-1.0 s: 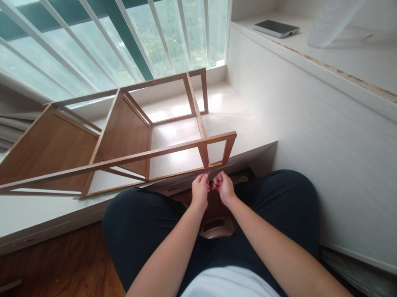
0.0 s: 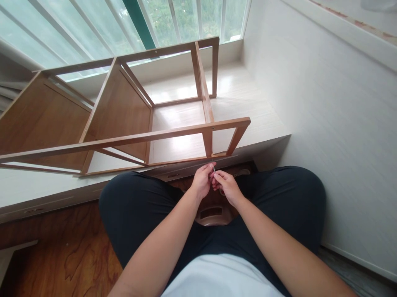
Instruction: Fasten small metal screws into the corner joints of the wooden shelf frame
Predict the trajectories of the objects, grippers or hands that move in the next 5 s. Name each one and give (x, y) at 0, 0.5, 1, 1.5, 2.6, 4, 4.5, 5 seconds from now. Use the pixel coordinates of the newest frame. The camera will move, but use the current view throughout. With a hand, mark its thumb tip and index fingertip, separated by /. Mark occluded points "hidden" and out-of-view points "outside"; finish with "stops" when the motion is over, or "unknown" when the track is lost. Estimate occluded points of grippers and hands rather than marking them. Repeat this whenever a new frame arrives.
right hand: (214, 174)/(211, 177) (215, 174)/(213, 177) (214, 175)/(213, 180) (215, 174)/(212, 177) (215, 173)/(212, 177) (216, 170)/(214, 179) (217, 171)/(217, 173) (215, 172)/(218, 173)

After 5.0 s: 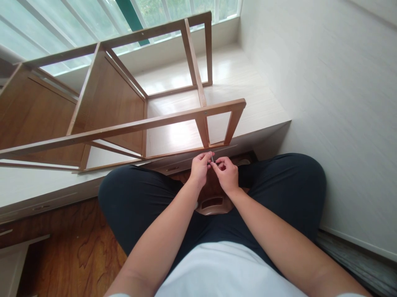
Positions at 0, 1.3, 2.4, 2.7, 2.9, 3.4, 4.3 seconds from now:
right hand: (212, 163)/(216, 163) (214, 161)/(213, 165) (219, 156)/(212, 163) (212, 162)/(213, 162) (211, 163)/(212, 165) (213, 160)/(212, 165) (215, 160)/(213, 167)

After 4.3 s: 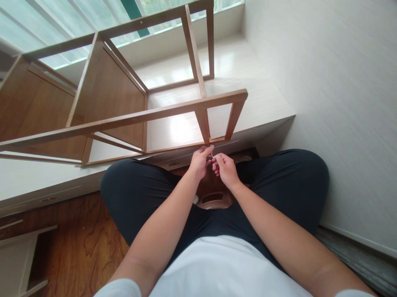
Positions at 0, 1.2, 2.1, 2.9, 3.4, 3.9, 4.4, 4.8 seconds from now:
right hand: (216, 154)/(213, 162) (211, 162)/(214, 161) (212, 158)/(213, 159) (211, 159)/(214, 158) (213, 157)/(213, 158) (216, 155)/(213, 158) (210, 160)/(213, 160) (215, 156)/(214, 159)

